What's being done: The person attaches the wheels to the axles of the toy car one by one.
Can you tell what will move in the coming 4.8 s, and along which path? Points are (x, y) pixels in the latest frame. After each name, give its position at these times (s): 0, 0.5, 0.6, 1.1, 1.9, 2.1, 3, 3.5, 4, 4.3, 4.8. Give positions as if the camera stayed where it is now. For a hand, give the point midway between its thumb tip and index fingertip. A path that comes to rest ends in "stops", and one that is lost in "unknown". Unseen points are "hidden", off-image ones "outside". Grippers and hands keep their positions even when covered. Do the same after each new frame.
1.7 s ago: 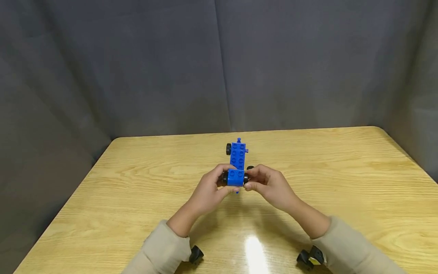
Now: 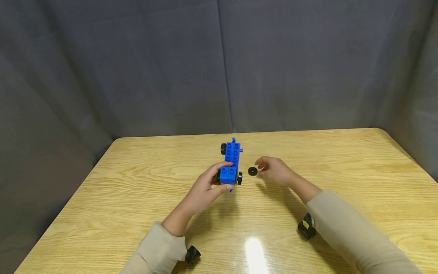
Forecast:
blue toy car chassis: (231, 164) (230, 164) (230, 164) (226, 163) (224, 166) (226, 166) (229, 172) (229, 174) (233, 176) (234, 177) (234, 180)
black toy wheel: (240, 178) (239, 179) (238, 179) (235, 178) (233, 181) (235, 182) (237, 188) (238, 189) (241, 193) (243, 192) (243, 195)
black toy wheel: (253, 171) (253, 171) (252, 171) (253, 172) (249, 160) (249, 159) (247, 160) (245, 162) (248, 164) stops
left hand: (232, 171) (232, 172) (231, 172) (228, 171) (226, 172) (228, 173) (230, 179) (231, 180) (234, 184) (236, 185) (236, 189)
right hand: (255, 168) (250, 169) (250, 169) (251, 172) (247, 159) (247, 158) (246, 159) (245, 160) (247, 163) stops

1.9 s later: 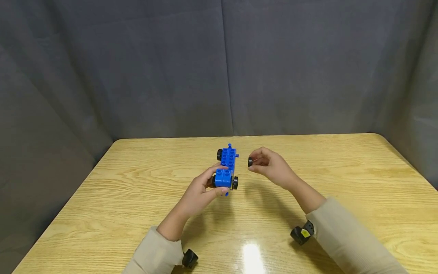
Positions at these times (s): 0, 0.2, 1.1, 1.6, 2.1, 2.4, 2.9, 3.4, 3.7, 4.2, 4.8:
blue toy car chassis: (227, 168) (229, 168) (231, 174) (232, 176) (235, 178) (237, 179) (236, 182) (237, 183) (240, 182) (240, 183) (239, 187)
black toy wheel: (235, 183) (237, 184) (240, 190) (240, 191) (243, 195) (245, 194) (245, 197) (246, 198) (248, 198) (244, 200) (239, 206)
black toy wheel: (250, 162) (250, 161) (249, 162) (247, 164) (250, 166) (250, 166) (250, 169) (250, 168) (251, 168) (254, 172) (256, 182)
left hand: (229, 174) (230, 175) (232, 181) (233, 182) (236, 186) (238, 187) (238, 191) (239, 192) (241, 192) (238, 192) (234, 194)
right hand: (248, 161) (249, 160) (248, 161) (247, 163) (248, 165) (249, 166) (248, 169) (248, 169) (247, 169) (252, 171) (251, 168)

